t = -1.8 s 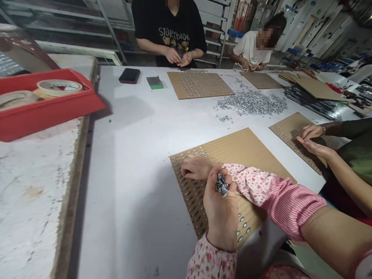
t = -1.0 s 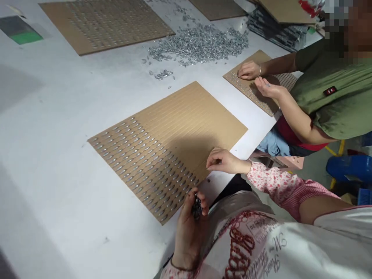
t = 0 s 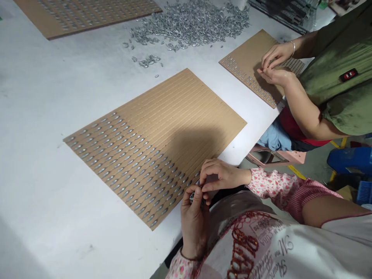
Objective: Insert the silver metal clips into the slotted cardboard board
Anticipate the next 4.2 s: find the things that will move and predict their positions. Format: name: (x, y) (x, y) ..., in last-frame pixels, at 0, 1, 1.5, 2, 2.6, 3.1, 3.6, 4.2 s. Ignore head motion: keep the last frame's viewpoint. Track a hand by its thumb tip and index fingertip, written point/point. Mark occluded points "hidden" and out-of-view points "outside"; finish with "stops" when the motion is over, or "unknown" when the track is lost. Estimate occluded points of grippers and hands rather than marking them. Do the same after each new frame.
handful of silver metal clips: (195, 198) (203, 201) (204, 199) (200, 199) (203, 203) (199, 203) (202, 200) (201, 201)
right hand: (202, 193)/(203, 186) (204, 167)/(205, 168) (201, 168)/(205, 165) (199, 179)/(199, 178) (192, 175)/(195, 174) (196, 186)/(196, 183) (198, 163)/(198, 164) (200, 165)/(202, 165)

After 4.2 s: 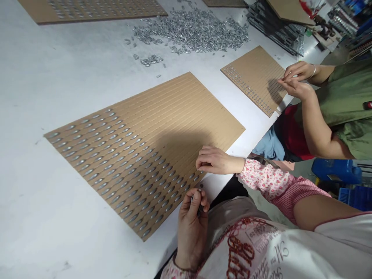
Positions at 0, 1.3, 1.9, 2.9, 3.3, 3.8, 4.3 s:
left hand: (199, 193)/(198, 193) (199, 196)/(199, 193) (200, 196)/(201, 192) (205, 197)/(205, 193) (204, 196)/(204, 193) (202, 194)/(202, 193) (197, 192)/(197, 190)
right hand: (199, 169)/(200, 169) (186, 172)/(186, 173) (183, 175)/(187, 173) (192, 183)/(193, 177) (190, 176)/(192, 172) (193, 172)/(196, 166) (196, 174)/(200, 166)

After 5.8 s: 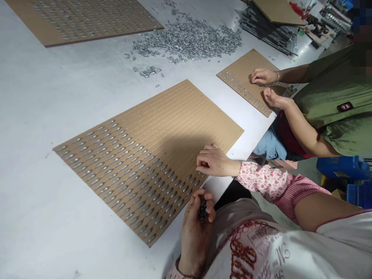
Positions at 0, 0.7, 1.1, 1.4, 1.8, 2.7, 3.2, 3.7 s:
left hand: (199, 196)/(203, 191) (202, 203)/(195, 196) (193, 197)/(195, 195) (192, 200)/(194, 194) (197, 200)/(199, 197) (193, 197)/(197, 193) (195, 198)/(195, 193) (193, 197)/(192, 194)
right hand: (196, 169)/(201, 167) (195, 196)/(194, 195) (193, 193)/(193, 190) (185, 175)/(187, 176) (182, 177)/(187, 176) (192, 166)/(193, 166) (190, 168)/(193, 167) (197, 200)/(195, 191)

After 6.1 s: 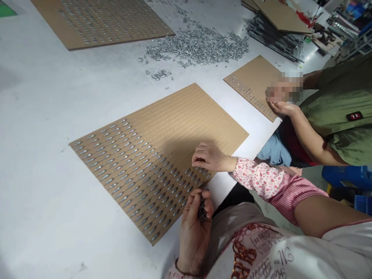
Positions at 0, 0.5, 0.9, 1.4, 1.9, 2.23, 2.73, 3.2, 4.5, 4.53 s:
handful of silver metal clips: (202, 210) (201, 211) (197, 205) (198, 213) (196, 212) (196, 204) (197, 208) (195, 211) hidden hidden
left hand: (198, 196)/(200, 193) (197, 195)/(199, 193) (188, 191)/(193, 189) (195, 197)/(195, 194) (192, 195)/(191, 193) (190, 193)/(191, 187) (195, 195)/(198, 189) (194, 194)/(193, 192) (200, 157)/(205, 158) (197, 164)/(201, 163)
right hand: (190, 165)/(195, 164) (190, 163)/(197, 162) (195, 191)/(194, 188) (183, 168)/(183, 169) (184, 172)/(185, 171) (192, 178)/(192, 178) (188, 162)/(191, 164) (195, 187)/(191, 183) (181, 155)/(180, 156) (182, 155)/(180, 156)

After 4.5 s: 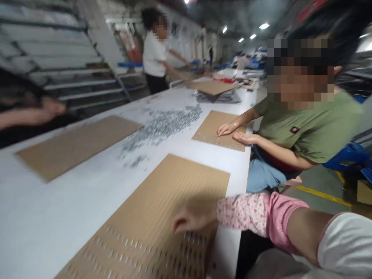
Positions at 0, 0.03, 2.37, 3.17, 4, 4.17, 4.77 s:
left hand: (197, 225)/(203, 223) (196, 236)/(201, 232) outside/(200, 278) outside outside/(203, 277) stops
right hand: (177, 236)/(176, 237) (177, 236)/(176, 237) (185, 224)/(189, 221) (184, 242)/(189, 230) (190, 248)/(190, 231) (194, 251)/(193, 230) (179, 236)/(187, 227)

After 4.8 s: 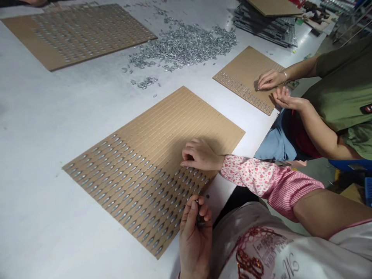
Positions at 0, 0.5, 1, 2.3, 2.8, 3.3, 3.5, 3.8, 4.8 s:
handful of silver metal clips: (200, 217) (200, 218) (197, 219) (189, 212) (187, 212) (186, 204) (189, 207) (190, 209) (157, 209)
left hand: (196, 204)/(195, 199) (195, 204)/(195, 199) (193, 205)/(193, 200) (184, 200)/(182, 197) (182, 196)/(181, 196) (182, 193)/(180, 185) (183, 195)/(182, 189) (185, 194)/(182, 191) (148, 192)/(147, 185)
right hand: (179, 165)/(187, 161) (183, 169)/(189, 162) (176, 177)/(182, 166) (172, 170)/(178, 169) (184, 194)/(183, 189) (179, 167)/(182, 166) (179, 162)/(183, 161) (179, 163)/(184, 160) (171, 167)/(169, 167)

